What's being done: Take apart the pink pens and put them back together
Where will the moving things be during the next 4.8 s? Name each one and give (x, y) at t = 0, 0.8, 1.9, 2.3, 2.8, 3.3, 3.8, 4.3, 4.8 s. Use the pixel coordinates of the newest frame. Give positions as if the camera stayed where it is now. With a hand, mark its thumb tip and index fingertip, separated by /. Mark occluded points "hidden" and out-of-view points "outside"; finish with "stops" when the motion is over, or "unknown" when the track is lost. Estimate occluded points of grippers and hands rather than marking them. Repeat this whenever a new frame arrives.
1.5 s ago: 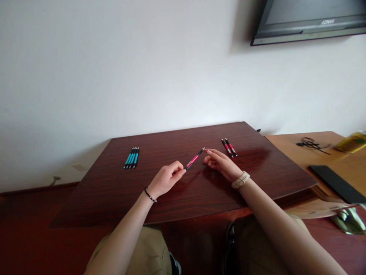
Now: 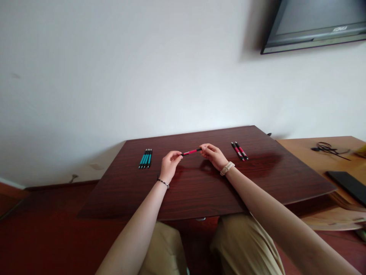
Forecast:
black pen grip with ink refill: (200, 149) (207, 148) (207, 148) (208, 148) (209, 148) (208, 148) (207, 148) stops
left hand: (182, 156)/(181, 154) (190, 153)/(190, 153) (188, 153)/(190, 158) (189, 154)/(187, 153) (189, 154)/(187, 155) (187, 152)/(187, 158) (185, 151)/(184, 162) stops
right hand: (203, 148)/(200, 148) (206, 144)/(200, 149) (205, 143)/(196, 148) (208, 142)/(198, 146) (208, 142)/(197, 146) (206, 142)/(197, 148) (205, 142)/(195, 148) stops

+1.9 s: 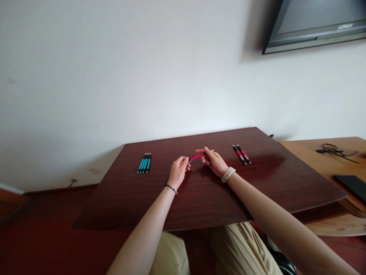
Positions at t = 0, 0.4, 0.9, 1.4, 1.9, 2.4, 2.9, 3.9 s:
pink pen barrel with black end: (196, 157) (197, 155) (198, 156) (197, 156) (195, 156) (193, 155) (192, 155) (188, 155)
left hand: (189, 158)/(190, 162) (189, 159)/(188, 158) (189, 159)/(188, 160) (187, 157)/(187, 163) (185, 156)/(184, 167) (184, 156)/(183, 164) (183, 155)/(183, 165) (177, 153)/(176, 167)

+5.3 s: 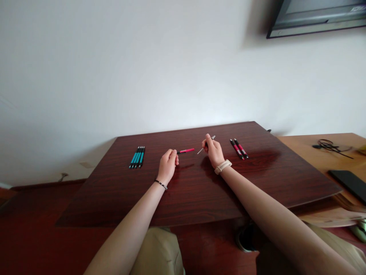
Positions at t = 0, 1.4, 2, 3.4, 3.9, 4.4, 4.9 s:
black pen grip with ink refill: (206, 145) (201, 146) (202, 146) (201, 150) stops
right hand: (209, 134)/(204, 148) (194, 147)/(196, 154) (195, 147)/(198, 155) (199, 152)/(198, 149) stops

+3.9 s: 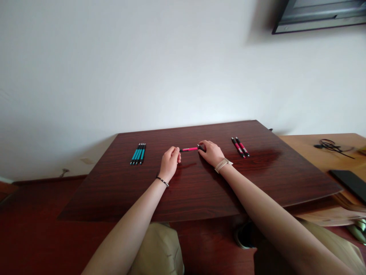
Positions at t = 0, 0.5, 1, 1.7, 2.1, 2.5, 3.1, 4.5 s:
left hand: (179, 148)/(179, 157) (180, 148)/(179, 157) (179, 148)/(179, 157) (181, 148)/(182, 156) (185, 150)/(184, 158) stops
right hand: (200, 150)/(199, 145) (200, 150)/(199, 146) (199, 149)/(199, 145) (194, 144)/(193, 151) (194, 142)/(195, 150) (195, 142)/(192, 145) stops

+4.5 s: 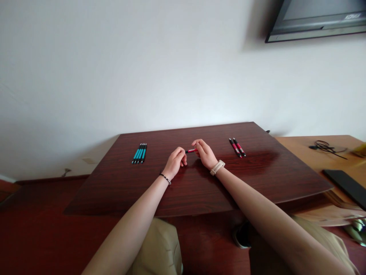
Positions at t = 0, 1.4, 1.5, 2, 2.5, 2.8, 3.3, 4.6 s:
pink pen barrel with black end: (192, 151) (227, 135) (226, 137) (226, 135) (233, 132) (246, 129) (249, 128) (201, 139)
black pen grip with ink refill: (201, 152) (201, 152) (201, 152) (201, 152) (201, 152) hidden hidden (193, 153)
left hand: (186, 150)/(185, 157) (184, 149)/(183, 158) (184, 149)/(184, 158) (188, 155)/(187, 166) (201, 155)/(202, 158) (211, 150)/(211, 153) (221, 150)/(220, 153) (190, 157)/(195, 158)
right hand: (196, 143)/(194, 146) (227, 137)/(230, 136) (227, 137)/(228, 136) (226, 133)/(227, 134) (233, 130)/(234, 126) (246, 126)/(248, 125) (248, 125)/(251, 129) (204, 139)/(203, 141)

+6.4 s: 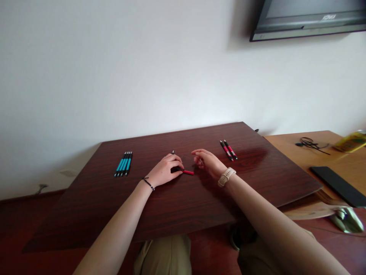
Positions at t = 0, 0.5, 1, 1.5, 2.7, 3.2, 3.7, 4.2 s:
left hand: (183, 171)/(184, 170) (187, 168)/(187, 160) (183, 164)/(186, 162) (185, 165)/(185, 164) (181, 160)/(181, 159) (182, 161)/(182, 161) stops
right hand: (196, 153)/(193, 154) (194, 147)/(188, 149) (188, 163)/(184, 150) (183, 166)/(181, 150) (210, 146)/(210, 144) (209, 152)/(206, 148) (206, 156)/(201, 146) (206, 157)/(202, 145)

